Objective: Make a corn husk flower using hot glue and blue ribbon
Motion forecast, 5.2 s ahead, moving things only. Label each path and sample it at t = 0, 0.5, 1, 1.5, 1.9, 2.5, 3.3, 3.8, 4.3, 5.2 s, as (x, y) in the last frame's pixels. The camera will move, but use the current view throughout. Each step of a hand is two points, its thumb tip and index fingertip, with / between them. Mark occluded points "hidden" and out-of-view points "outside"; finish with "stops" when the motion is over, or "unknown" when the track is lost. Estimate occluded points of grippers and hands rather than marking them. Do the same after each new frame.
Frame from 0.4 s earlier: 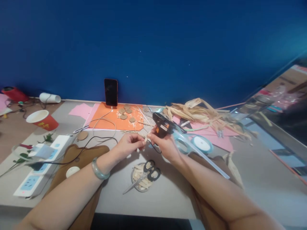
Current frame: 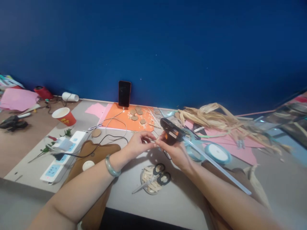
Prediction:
black hot glue gun: (171, 132) (170, 132) (171, 132) (173, 132) (169, 135) (164, 142) (162, 143) stops
corn husk flower on small cardboard disc: (154, 142) (156, 146) (155, 147) (147, 130) (142, 126) stops
left hand: (159, 145)/(156, 141) (158, 146)/(154, 145) (157, 147)/(154, 151) (150, 133)/(149, 136) (144, 126)/(144, 130) (144, 127)/(143, 130) (145, 129)/(144, 133) (144, 129)/(143, 133) stops
right hand: (157, 139)/(160, 140) (157, 139)/(160, 140) (157, 141)/(160, 138) (163, 134)/(159, 140) (162, 139)/(159, 149) (159, 148)/(159, 148) (157, 148)/(157, 147) (157, 149)/(155, 146) (157, 148)/(157, 146) (157, 149)/(158, 149)

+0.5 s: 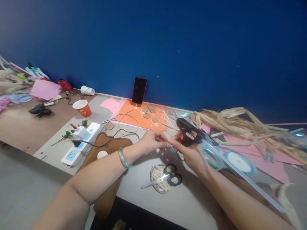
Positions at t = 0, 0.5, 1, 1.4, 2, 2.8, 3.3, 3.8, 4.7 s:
black hot glue gun: (189, 133) (191, 132) (193, 132) (188, 135) (181, 142) stops
corn husk flower on small cardboard disc: (170, 146) (170, 146) (163, 128) (158, 123) stops
left hand: (173, 145)/(168, 144) (172, 147)/(168, 150) (165, 131)/(163, 135) (160, 124)/(160, 127) (160, 125)/(158, 128) (161, 127)/(159, 130) (160, 126)/(158, 130) stops
right hand: (172, 138)/(174, 140) (172, 140)/(176, 137) (180, 134)/(174, 140) (179, 139)/(174, 149) (173, 148)/(173, 148) (171, 147)/(170, 146) (171, 148)/(169, 145) (171, 148)/(171, 146) (171, 148)/(172, 149)

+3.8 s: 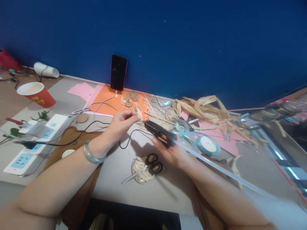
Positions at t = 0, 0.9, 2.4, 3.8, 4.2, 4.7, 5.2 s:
black hot glue gun: (161, 134) (160, 134) (168, 126) (174, 127) stops
corn husk flower on small cardboard disc: (140, 116) (139, 114) (129, 107) (130, 107) (126, 105) (124, 103) (124, 104)
left hand: (142, 116)/(139, 120) (140, 115)/(137, 120) (131, 110)/(128, 115) (132, 109)/(127, 116) (129, 107)/(124, 113) (126, 105)/(122, 111) (126, 104)/(122, 111)
right hand: (153, 139)/(152, 136) (153, 139)/(153, 139) (178, 131)/(175, 125) (147, 134)/(146, 136) (135, 125)/(134, 126) (132, 122)/(132, 123) (135, 125)/(135, 125)

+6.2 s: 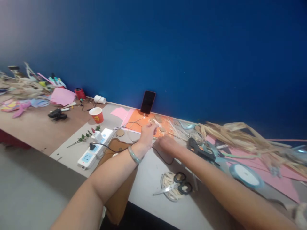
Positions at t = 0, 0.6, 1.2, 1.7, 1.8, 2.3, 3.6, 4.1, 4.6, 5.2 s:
corn husk flower on small cardboard disc: (156, 124) (161, 127) (165, 131) (166, 131) (165, 131) (165, 131) (167, 132) stops
left hand: (158, 126)/(156, 130) (164, 128)/(160, 133) (167, 131)/(167, 135) (167, 132)/(167, 135) (167, 131)/(167, 135) (167, 132)/(166, 135) (167, 133)/(167, 136) stops
right hand: (161, 144)/(160, 146) (172, 140)/(172, 142) (172, 141)/(172, 143) (173, 140)/(173, 142) (174, 140)/(174, 141) (174, 139)/(172, 141) (172, 139)/(171, 142) stops

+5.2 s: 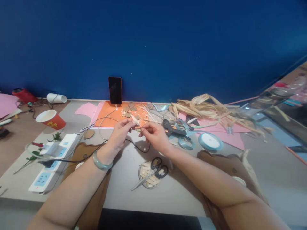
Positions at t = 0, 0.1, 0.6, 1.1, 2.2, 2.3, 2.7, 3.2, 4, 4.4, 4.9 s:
corn husk flower on small cardboard disc: (135, 121) (135, 121) (136, 122) (136, 122) (139, 120) (140, 120) (140, 119) (141, 124) (140, 119) (131, 113) (131, 114)
left hand: (137, 121)/(136, 125) (137, 122)/(136, 126) (137, 123)/(137, 125) (136, 123)/(137, 125) (142, 127)/(141, 125) (143, 127)/(141, 126) (143, 127)/(141, 125) (143, 127)/(140, 127) (141, 125)/(139, 127) (134, 118)/(132, 119) (134, 119)/(132, 120)
right hand: (141, 128)/(142, 131) (140, 129)/(142, 131) (141, 129)/(142, 132) (141, 129)/(142, 132) (144, 126)/(143, 127) (143, 126)/(143, 128) (143, 127)/(143, 129) (141, 128)/(144, 129) (141, 129)/(146, 126) (150, 129)/(148, 124) (143, 130)/(141, 129)

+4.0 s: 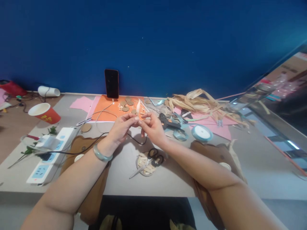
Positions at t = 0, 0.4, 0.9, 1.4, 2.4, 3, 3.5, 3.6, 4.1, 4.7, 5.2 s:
corn husk flower on small cardboard disc: (138, 111) (129, 106) (129, 107) (129, 106) (134, 109) (136, 109) (135, 110) (136, 110) (136, 110) (137, 110) (139, 108)
small corn husk petal: hidden hidden hidden (138, 120) (135, 119) (137, 116) (138, 115) (137, 115) (138, 115) stops
left hand: (139, 117)/(137, 119) (132, 111)/(130, 112) (132, 112)/(130, 113) (132, 111)/(130, 113) (136, 114)/(134, 116) (137, 115)/(135, 117) stops
right hand: (139, 120)/(144, 118) (147, 122)/(145, 117) (140, 123)/(138, 123) (139, 121)/(138, 122) (136, 120)/(138, 120) (136, 118)/(140, 118) (137, 116)/(141, 117) (137, 116)/(142, 117) (138, 116)/(141, 115) (138, 114)/(140, 117) (137, 113)/(140, 117)

